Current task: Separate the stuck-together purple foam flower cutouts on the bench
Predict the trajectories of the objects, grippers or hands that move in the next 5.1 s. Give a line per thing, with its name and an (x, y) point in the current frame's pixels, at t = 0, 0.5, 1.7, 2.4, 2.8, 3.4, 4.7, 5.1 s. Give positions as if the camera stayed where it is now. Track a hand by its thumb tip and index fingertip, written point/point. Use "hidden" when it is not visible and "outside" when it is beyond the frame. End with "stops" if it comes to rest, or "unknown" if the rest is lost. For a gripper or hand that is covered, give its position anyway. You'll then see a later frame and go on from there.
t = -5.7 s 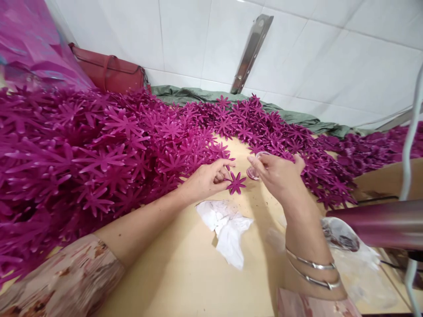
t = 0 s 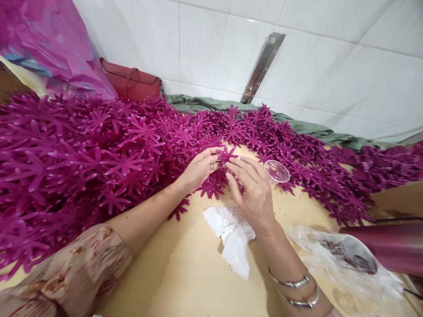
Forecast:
purple foam flower cutout: (227, 156) (237, 166) (233, 168) (227, 167) (218, 167) (219, 169) hidden hidden
left hand: (220, 157)/(224, 151) (232, 163)/(233, 157) (225, 175)/(230, 177) (208, 166)/(216, 164) (191, 149)/(194, 149) (213, 155)/(210, 143) (200, 161)/(204, 156) (198, 163)/(201, 162)
right hand: (227, 175)/(221, 165) (241, 169)/(248, 150) (244, 175)/(235, 165) (236, 177)/(231, 167) (230, 176)/(223, 172) (224, 178)/(217, 179) (238, 178)/(228, 173) (236, 178)/(226, 176)

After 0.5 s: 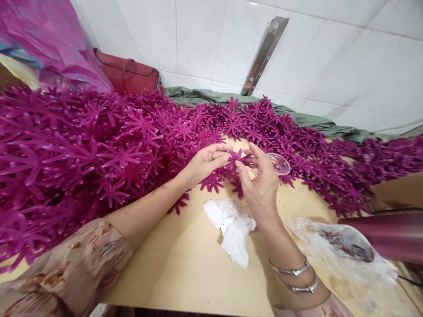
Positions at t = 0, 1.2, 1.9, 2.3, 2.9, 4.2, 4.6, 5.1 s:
purple foam flower cutout: (237, 159) (232, 161) (226, 161) (218, 161) (218, 163) hidden hidden hidden
left hand: (231, 156)/(233, 150) (224, 169)/(230, 171) (207, 160)/(215, 158) (190, 143)/(193, 143) (212, 148)/(209, 136) (199, 155)/(203, 150) (197, 157)/(201, 156) (228, 142)/(230, 138)
right hand: (241, 162)/(248, 143) (243, 169)/(235, 158) (236, 170)/(230, 161) (230, 170)/(222, 166) (224, 172)/(217, 173) (237, 172)/(227, 167) (235, 172)/(226, 170) (234, 170)/(227, 172)

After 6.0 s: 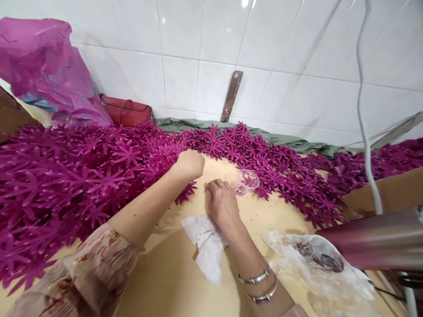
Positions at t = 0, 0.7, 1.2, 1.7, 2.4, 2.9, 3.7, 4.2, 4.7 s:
purple foam flower cutout: hidden hidden (210, 169) (213, 194) (214, 197) (208, 195) (213, 196) (222, 196) (208, 195)
left hand: (198, 171)/(198, 166) (209, 156)/(213, 154) (206, 172)/(207, 168) (207, 191)/(208, 182) (216, 207)/(214, 191) (216, 207)/(211, 192) (216, 209)/(211, 192) (220, 211)/(216, 194) (206, 198)/(205, 190)
right hand: (210, 188)/(206, 190) (213, 188)/(208, 187) (222, 182)/(214, 184) (237, 171)/(240, 186) (234, 175)/(238, 185) (214, 180)/(213, 192) (240, 167)/(234, 171) (232, 176)/(235, 184) unknown

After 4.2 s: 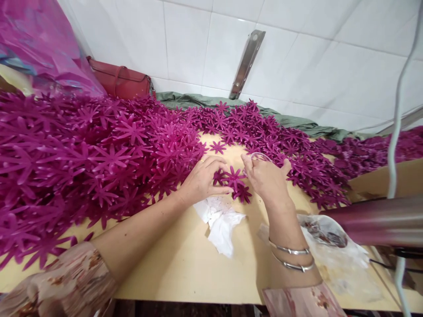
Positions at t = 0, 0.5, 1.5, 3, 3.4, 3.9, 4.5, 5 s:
purple foam flower cutout: (233, 178) (217, 176) (211, 170) (218, 176) (218, 177) (221, 159) (221, 159) (224, 156)
left hand: (231, 192)/(227, 175) (215, 179)/(214, 171) (201, 173)/(212, 167) (205, 163)/(215, 161) (209, 163)/(217, 161) (219, 166)/(218, 153) (218, 164)/(215, 161) (217, 162)/(220, 151)

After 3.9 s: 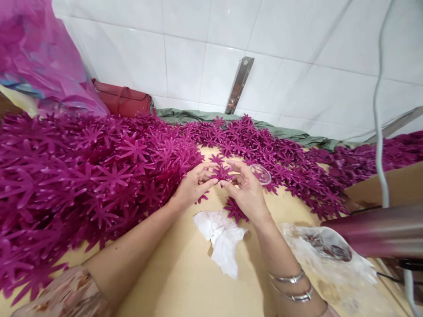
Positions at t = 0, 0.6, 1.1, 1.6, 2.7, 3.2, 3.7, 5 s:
purple foam flower cutout: (221, 173) (222, 173) (224, 170) (218, 169) (237, 170) (233, 174) (227, 171) (218, 174)
left hand: (220, 180)/(219, 166) (219, 177)/(216, 174) (218, 175)/(220, 165) (218, 174)/(218, 172) (220, 177)/(221, 172) (222, 177)/(223, 173) (218, 173)/(218, 167) (217, 168)/(217, 172)
right hand: (222, 180)/(226, 163) (223, 178)/(220, 177) (223, 174)/(221, 177) (220, 176)/(218, 156) (238, 169)/(234, 171) (235, 167)/(232, 182) (227, 171)/(225, 174) (219, 176)/(217, 181)

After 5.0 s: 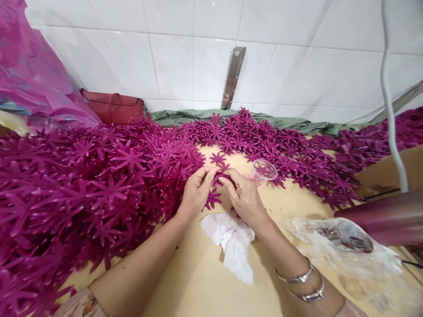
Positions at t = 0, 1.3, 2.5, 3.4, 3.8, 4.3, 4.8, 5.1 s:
purple foam flower cutout: hidden (223, 172) (233, 168) (225, 169) hidden hidden hidden hidden
left hand: (218, 170)/(219, 173) (217, 169)/(223, 181) (211, 167)/(208, 173) (226, 188)/(227, 179) (222, 173)/(221, 175) (222, 174)/(221, 179) (221, 175)/(221, 178) (225, 176)/(226, 177)
right hand: (221, 177)/(220, 182) (228, 175)/(225, 172) (241, 166)/(243, 167) (214, 188)/(197, 186) (224, 177)/(224, 172) (231, 173)/(230, 175) (236, 172)/(231, 166) (230, 174)/(223, 169)

